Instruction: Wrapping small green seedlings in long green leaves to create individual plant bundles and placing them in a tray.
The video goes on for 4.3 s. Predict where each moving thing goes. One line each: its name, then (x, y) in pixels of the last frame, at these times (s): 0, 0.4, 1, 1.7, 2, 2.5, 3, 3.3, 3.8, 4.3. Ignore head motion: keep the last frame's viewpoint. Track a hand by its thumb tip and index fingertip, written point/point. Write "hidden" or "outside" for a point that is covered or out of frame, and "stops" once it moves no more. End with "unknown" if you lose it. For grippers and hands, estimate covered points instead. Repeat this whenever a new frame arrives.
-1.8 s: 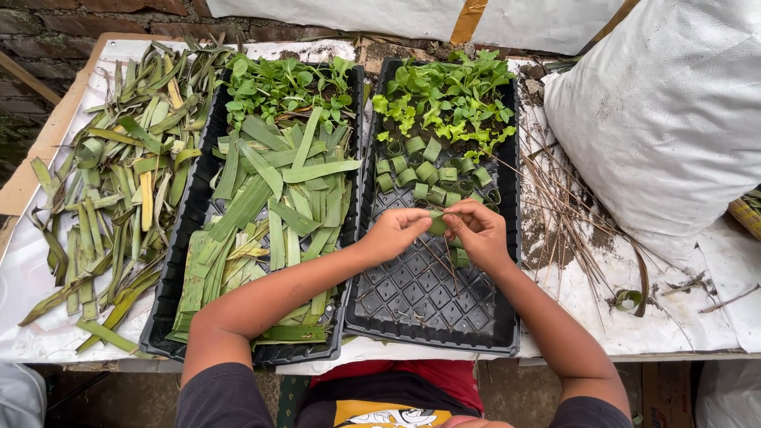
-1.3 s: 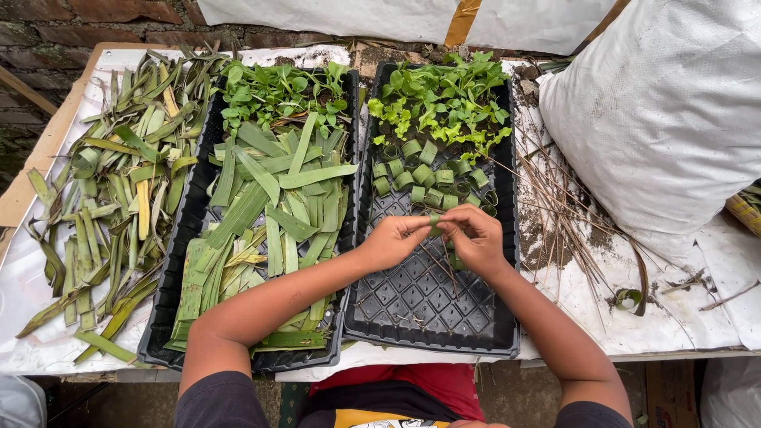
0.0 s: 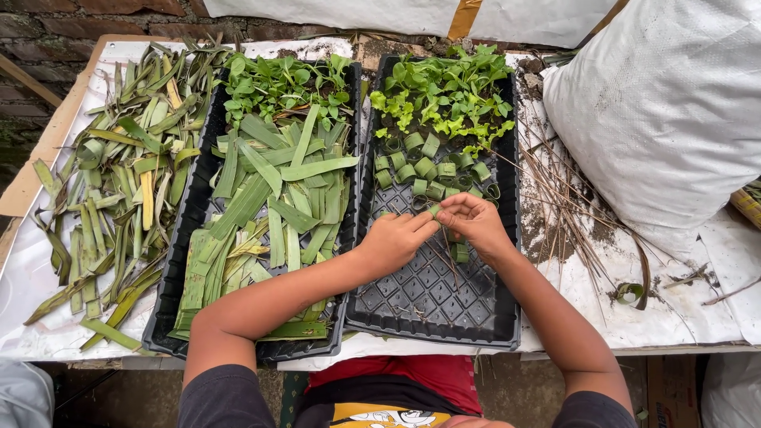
left hand: (418, 230)/(436, 223) (429, 217)/(424, 188) (427, 222)/(432, 218) (430, 216)/(436, 197) (423, 210)/(433, 198) (423, 210)/(432, 206) (428, 215)/(433, 208) (430, 217)/(432, 203) (433, 220)/(433, 211) (435, 224)/(434, 214)
right hand: (438, 214)/(443, 204) (447, 205)/(453, 198) (431, 218)/(435, 213) (445, 209)/(446, 211) (435, 217)/(446, 202) (429, 221)/(433, 217) (432, 221)/(433, 214) (430, 222)/(432, 213) (440, 215)/(449, 197) (440, 219)/(452, 197)

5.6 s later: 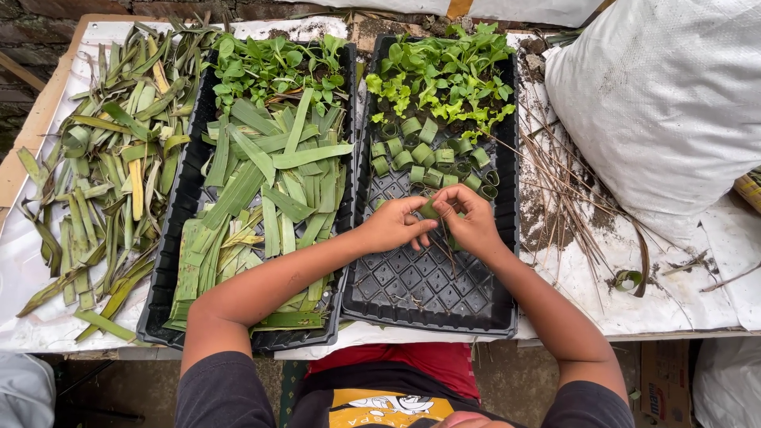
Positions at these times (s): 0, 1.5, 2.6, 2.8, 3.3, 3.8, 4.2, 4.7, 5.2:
rolled green leaf ring: (429, 208) (433, 212) (431, 211) (427, 212) (434, 208) (432, 198) (432, 193) (436, 194) (433, 199)
left hand: (430, 224)/(438, 210) (421, 214)/(429, 221) (420, 224)/(426, 223) (418, 229)/(423, 225) (428, 226)/(436, 221) (437, 218)/(436, 209) (428, 203)/(428, 194) (430, 206)/(432, 197) (432, 205)/(434, 199)
right hand: (435, 200)/(438, 204) (438, 202)/(441, 206) (428, 206)/(441, 187) (426, 209)/(439, 185) (436, 203)/(448, 184) (437, 199)/(454, 184) (436, 199)/(450, 188) (437, 198)/(446, 191) (435, 204)/(442, 200)

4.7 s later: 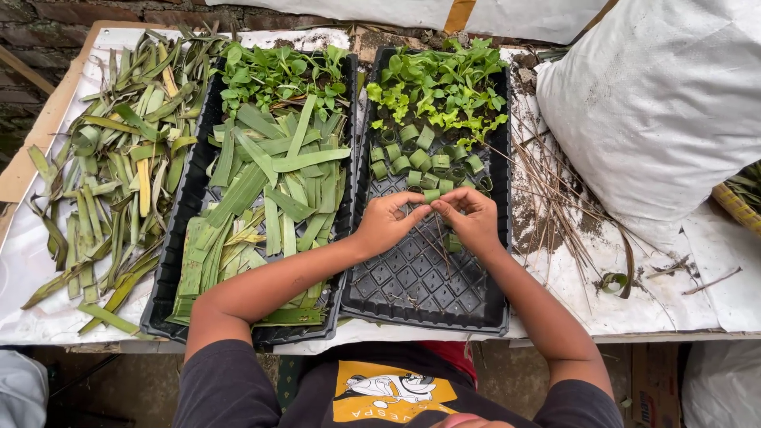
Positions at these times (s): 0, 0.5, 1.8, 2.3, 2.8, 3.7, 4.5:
thin brown stick: hidden hidden hidden (555, 239) (515, 215) (484, 202) (488, 224)
left hand: (426, 208)/(428, 199) (428, 207)/(430, 202) (425, 203)/(430, 207) (425, 203)/(430, 207) (412, 195)/(416, 196) (412, 191)/(418, 192) (417, 201)/(424, 204)
right hand: (433, 200)/(441, 194) (431, 206)/(438, 203) (516, 254)/(518, 243) (564, 210)/(563, 199) (497, 209)/(485, 202) (440, 200)/(444, 196) (427, 210)/(431, 211)

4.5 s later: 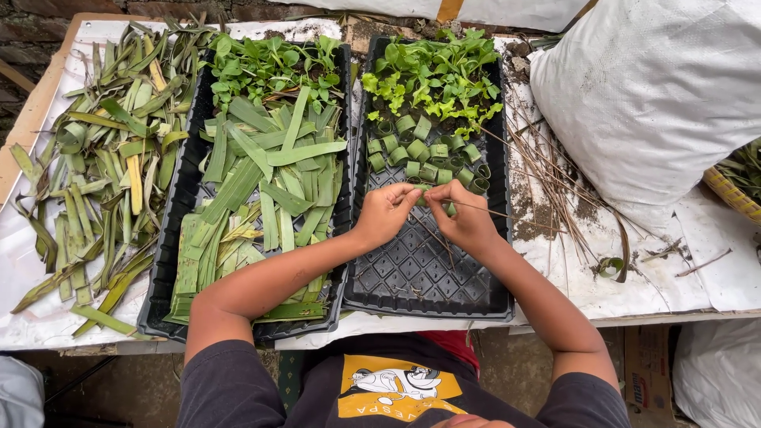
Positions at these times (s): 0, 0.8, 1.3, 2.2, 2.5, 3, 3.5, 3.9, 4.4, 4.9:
thin brown stick: (490, 212) (491, 217) (509, 190) (504, 186) (504, 185) (505, 196) (503, 197) (506, 189) (508, 192) (506, 198)
right hand: (428, 200)/(432, 201) (425, 202)/(429, 203) (438, 190)/(446, 189) (442, 191)/(448, 189) (440, 193)/(445, 191) (437, 192)/(449, 193) (436, 194)/(448, 195) (441, 194)/(450, 194) stops

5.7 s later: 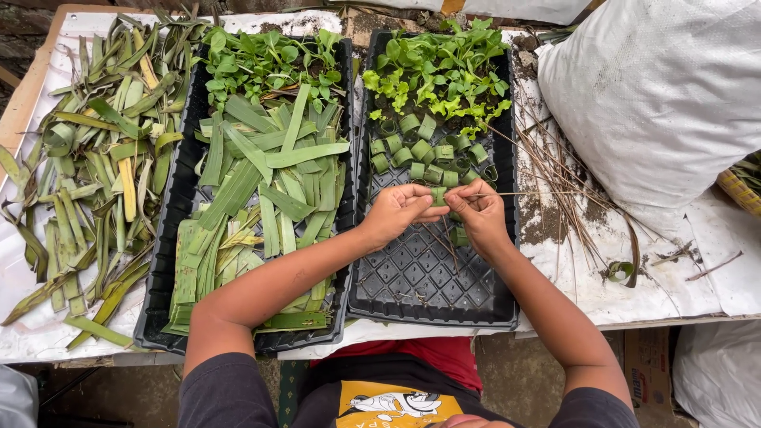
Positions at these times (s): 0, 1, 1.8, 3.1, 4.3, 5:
thin brown stick: (511, 194) (514, 199) (513, 190) (514, 204) (499, 174) hidden

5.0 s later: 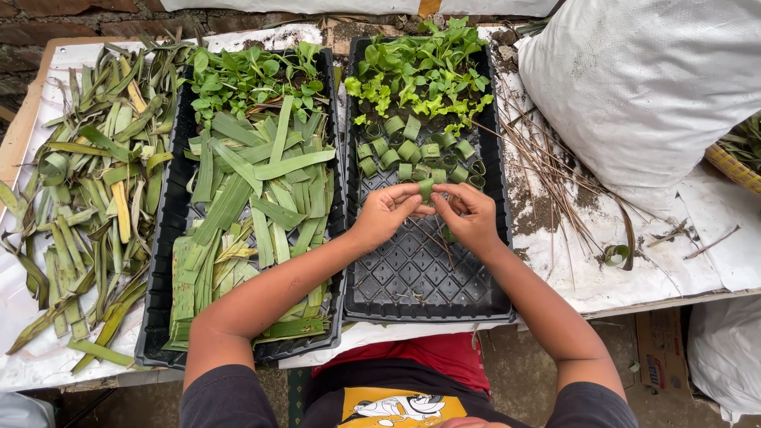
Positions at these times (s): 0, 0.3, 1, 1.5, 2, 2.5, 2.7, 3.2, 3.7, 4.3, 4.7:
thin brown stick: hidden hidden (479, 160) (476, 157) (474, 158) (416, 247) hidden hidden hidden hidden hidden
flat green leaf strip: (295, 163) (295, 163) (295, 163) (302, 176) (316, 167) (376, 151) (403, 182) (427, 206) (411, 185) (430, 200) (427, 199)
left hand: (423, 197)/(428, 184) (421, 198)/(425, 184) (315, 197)/(303, 194) (284, 175)/(284, 169) (309, 160)/(311, 160) (363, 153)/(364, 155) (394, 182)/(399, 179) (430, 222)/(440, 217) (403, 180)/(412, 160) (419, 218)/(440, 199) (421, 208)/(424, 207)
right hand: (432, 197)/(435, 187) (433, 204)/(436, 199) (463, 181)/(459, 195) (460, 183)/(457, 199) (460, 183)/(457, 198) (419, 229)/(421, 242) (425, 216)/(424, 196) (436, 198)/(428, 193) (428, 207)/(429, 222) (449, 199)/(442, 215) (444, 202)/(441, 202)

